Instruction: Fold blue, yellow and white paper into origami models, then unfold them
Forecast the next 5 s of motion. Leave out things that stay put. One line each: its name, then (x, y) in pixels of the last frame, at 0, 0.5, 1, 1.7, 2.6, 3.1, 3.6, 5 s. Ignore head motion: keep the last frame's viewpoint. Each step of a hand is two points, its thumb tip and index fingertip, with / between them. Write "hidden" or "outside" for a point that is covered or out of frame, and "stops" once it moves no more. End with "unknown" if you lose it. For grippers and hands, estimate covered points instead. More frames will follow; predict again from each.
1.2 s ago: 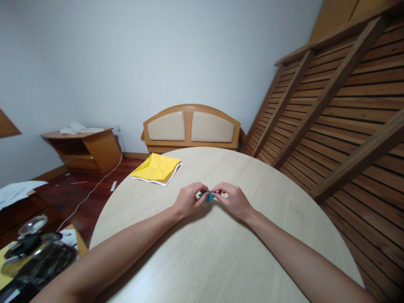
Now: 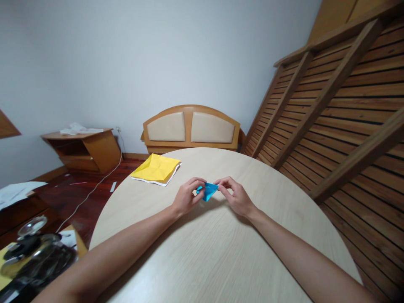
left hand: (204, 190)/(207, 189) (207, 195)/(210, 194) (208, 197)/(212, 196) (206, 194)/(211, 195) (206, 194)/(210, 195) (205, 195)/(208, 197) (205, 194)/(208, 195) (207, 192)/(209, 192)
right hand: (219, 187)/(217, 188) (212, 201)/(209, 194) (212, 202)/(213, 195) (216, 194)/(212, 194) (214, 194)/(209, 195) (212, 195)/(209, 196) (212, 196)/(212, 196) (214, 193)/(212, 192)

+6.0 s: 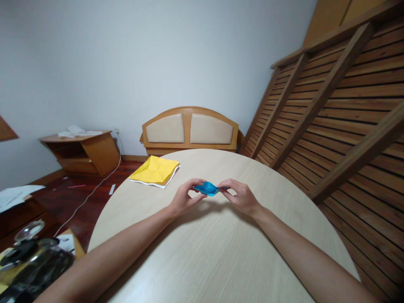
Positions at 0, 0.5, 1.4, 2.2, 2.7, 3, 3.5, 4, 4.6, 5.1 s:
blue origami paper boat: (208, 189) (209, 189) (213, 190) (217, 188) (217, 189) (213, 192) (214, 194) (214, 194) (214, 197) (213, 194)
left hand: (207, 196)/(205, 185) (200, 193)/(204, 192) (204, 194)/(209, 192) (212, 191)/(210, 183) (217, 197)/(215, 193) (209, 190)/(209, 190) (209, 202)/(214, 190) (209, 198)/(211, 191) (208, 203)/(214, 194) (207, 199)/(211, 189)
right hand: (220, 190)/(216, 189) (223, 193)/(216, 193) (212, 195)/(210, 194) (214, 193)/(212, 192) (214, 195)/(212, 195) (218, 195)/(211, 191) (215, 195)/(212, 191) (217, 196)/(217, 196) (214, 199)/(214, 197) (218, 198)/(217, 196)

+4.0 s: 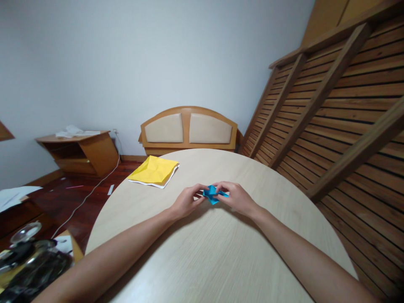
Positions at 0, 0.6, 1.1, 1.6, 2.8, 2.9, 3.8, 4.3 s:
blue origami paper boat: (213, 194) (213, 197) (212, 194) (212, 201) (212, 204) stops
left hand: (208, 197)/(210, 191) (207, 203)/(212, 194) (206, 199)/(210, 189) (208, 205)/(212, 197) (208, 205)/(211, 202) (208, 205)/(211, 204) (210, 212)/(212, 215) (205, 212)/(208, 214)
right hand: (216, 196)/(216, 196) (213, 199)/(213, 197) (217, 197)/(216, 195) (215, 200)/(216, 201) (215, 202)/(216, 204) (215, 202)/(216, 205) (215, 204)/(211, 203) (215, 212)/(212, 213)

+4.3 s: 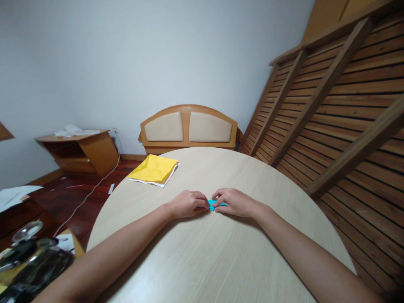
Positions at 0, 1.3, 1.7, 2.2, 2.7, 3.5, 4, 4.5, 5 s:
left hand: (206, 209)/(209, 211) (209, 207)/(210, 206) (208, 205)/(209, 203) (206, 204)/(209, 200) (206, 202)/(209, 201) (202, 197)/(204, 194) (202, 199)/(206, 199) (204, 201)/(209, 200) (205, 205)/(210, 202)
right hand: (215, 210)/(212, 211) (214, 206)/(211, 206) (217, 204)/(212, 204) (214, 201)/(211, 200) (216, 200)/(212, 201) (213, 203)/(210, 204) (213, 205)/(209, 205) (211, 208)/(210, 206) (212, 204)/(213, 206)

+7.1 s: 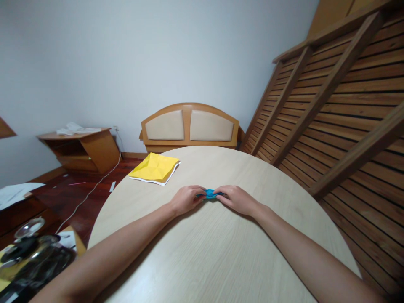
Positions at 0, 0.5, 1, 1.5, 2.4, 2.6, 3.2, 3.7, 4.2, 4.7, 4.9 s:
blue origami paper boat: (211, 194) (210, 193) (210, 195) (208, 195) (208, 196) (209, 197) (211, 194) (210, 187) (210, 185) (208, 179) (206, 183)
left hand: (204, 198)/(208, 197) (204, 197)/(209, 196) (203, 198)/(209, 198) (204, 197)/(208, 197) (208, 198)/(208, 193) (208, 197)/(208, 195) (206, 196)/(206, 193) (211, 194)/(207, 188) (210, 189)/(209, 191) (205, 183)/(205, 184) (204, 186)/(205, 186)
right hand: (218, 197)/(212, 196) (215, 196)/(214, 195) (215, 198)/(211, 199) (211, 196)/(208, 197) (211, 196)/(208, 197) (210, 197)/(207, 197) (213, 197)/(211, 193) (213, 194)/(212, 186) (214, 193)/(214, 186) (221, 184)/(221, 182) (221, 186)/(219, 186)

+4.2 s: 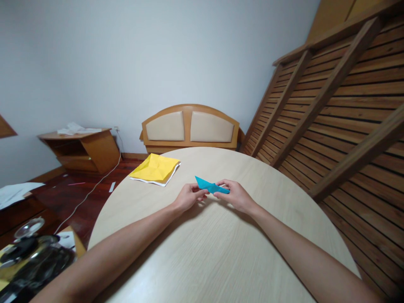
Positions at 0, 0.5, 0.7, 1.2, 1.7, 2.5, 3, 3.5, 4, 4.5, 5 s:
blue origami paper boat: (211, 187) (208, 180) (207, 184) (246, 164) (263, 171) stops
yellow paper sheet: (155, 167) (155, 167) (155, 167) (155, 167) (155, 167) (155, 167) (154, 166) (181, 172) (204, 193) (219, 212) (220, 211)
left hand: (211, 190)/(210, 192) (205, 184)/(206, 186) (204, 187)/(205, 187) (205, 201)/(207, 194) (205, 201)/(207, 194) (193, 185)/(193, 179) (165, 178)/(164, 178) (191, 188)/(192, 189) (204, 199)/(202, 188) (206, 202)/(208, 194) (207, 202)/(208, 189)
right hand: (214, 194)/(214, 188) (221, 186)/(221, 183) (221, 188)/(219, 188) (256, 172)/(254, 172) (271, 177)/(269, 175) (268, 176)/(270, 169) (222, 197)/(222, 186) (222, 195)/(222, 186) (225, 182)/(224, 175) (209, 201)/(206, 191) (216, 194)/(213, 184)

